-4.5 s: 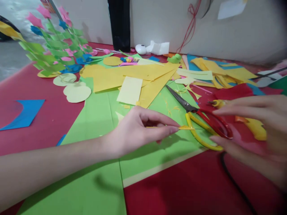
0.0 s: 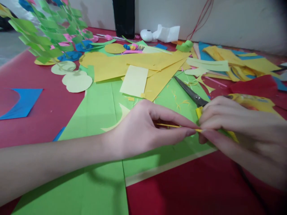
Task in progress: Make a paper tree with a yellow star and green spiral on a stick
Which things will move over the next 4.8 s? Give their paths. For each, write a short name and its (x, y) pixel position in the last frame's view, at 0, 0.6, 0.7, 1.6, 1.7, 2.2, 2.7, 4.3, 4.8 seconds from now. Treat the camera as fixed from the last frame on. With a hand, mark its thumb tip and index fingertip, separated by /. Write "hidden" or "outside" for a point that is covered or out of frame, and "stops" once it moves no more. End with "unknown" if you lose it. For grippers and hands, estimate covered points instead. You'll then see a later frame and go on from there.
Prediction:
thin yellow paper stick: (191, 128) (189, 130) (189, 131) (189, 128) (189, 128) (185, 132) (185, 114) (207, 102) (222, 108)
left hand: (192, 133)/(197, 134) (193, 135)/(195, 139) (195, 134)/(196, 139) (190, 132)/(195, 138) (192, 132)/(192, 138) (187, 135)/(188, 141) (185, 114)/(183, 110) (213, 137)/(181, 143) (234, 140)/(188, 128)

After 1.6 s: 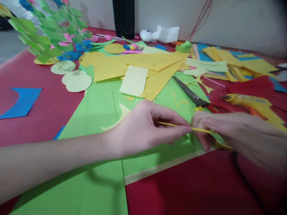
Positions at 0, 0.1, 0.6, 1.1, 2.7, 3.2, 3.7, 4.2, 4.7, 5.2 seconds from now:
thin yellow paper stick: (187, 127) (188, 127) (183, 131) (184, 114) (205, 102) (219, 107) hidden hidden hidden hidden
left hand: (189, 131)/(193, 137) (190, 131)/(191, 137) (186, 134)/(186, 140) (184, 114)/(181, 109) (210, 136)/(180, 142) (231, 138)/(186, 127) unknown
right hand: (200, 122)/(208, 142) (203, 121)/(205, 144) (197, 131)/(196, 156) (199, 117)/(195, 140) (233, 119)/(185, 124) (256, 105)/(197, 115) unknown

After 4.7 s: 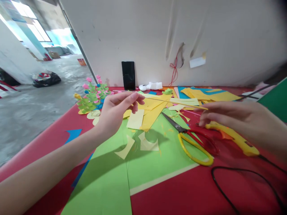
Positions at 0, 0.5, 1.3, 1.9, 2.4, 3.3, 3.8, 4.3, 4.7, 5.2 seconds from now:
thin yellow paper stick: (177, 103) (217, 112) (233, 97) (249, 87) (232, 106) (196, 146) (182, 152) (182, 158) (177, 157) (176, 146)
left hand: (137, 93)/(143, 98) (159, 127)/(164, 132) (150, 111)/(158, 114) (157, 122)/(158, 128) (148, 121)/(153, 114) (178, 146)/(177, 147) (178, 146)/(179, 148) (175, 147)/(177, 150) (168, 131)/(167, 135) (172, 136)/(177, 138)
right hand: (207, 116)/(198, 112) (211, 113)/(210, 109) (224, 97)/(224, 97) (247, 84)/(242, 90) unknown

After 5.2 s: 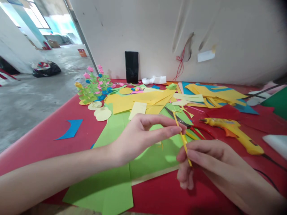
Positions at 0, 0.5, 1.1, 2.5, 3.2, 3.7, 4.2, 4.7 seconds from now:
thin yellow paper stick: (183, 139) (180, 137) (179, 137) (188, 148) (190, 151) (188, 154) (187, 155) (191, 157)
left hand: (180, 128)/(185, 131) (180, 129)/(181, 133) (179, 127)/(175, 130) (184, 138)/(184, 138) (186, 141)/(189, 140) (180, 139)/(181, 140) (181, 139)/(185, 142) (179, 141)/(177, 145)
right hand: (185, 147)/(180, 163) (178, 150)/(176, 159) (179, 154)/(177, 159) (184, 151)/(178, 155) unknown

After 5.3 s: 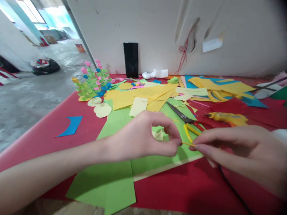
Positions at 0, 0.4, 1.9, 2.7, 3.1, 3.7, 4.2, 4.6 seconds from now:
thin yellow paper stick: (191, 145) (190, 146) (187, 151) (187, 169) (182, 158) (179, 153) (163, 153) (170, 151)
left hand: (176, 145)/(178, 147) (173, 146)/(176, 148) (190, 142)/(187, 145) (192, 160)/(190, 162) (189, 161)/(181, 169) (185, 153)/(177, 169) (169, 152)/(161, 166) (173, 157)/(171, 167)
right hand: (192, 147)/(190, 152) (193, 152)/(191, 157) (185, 147)/(180, 147) (192, 155)/(198, 158) (189, 139)/(194, 144) (193, 128)/(187, 131) (145, 87)/(146, 84) (135, 85)/(134, 82)

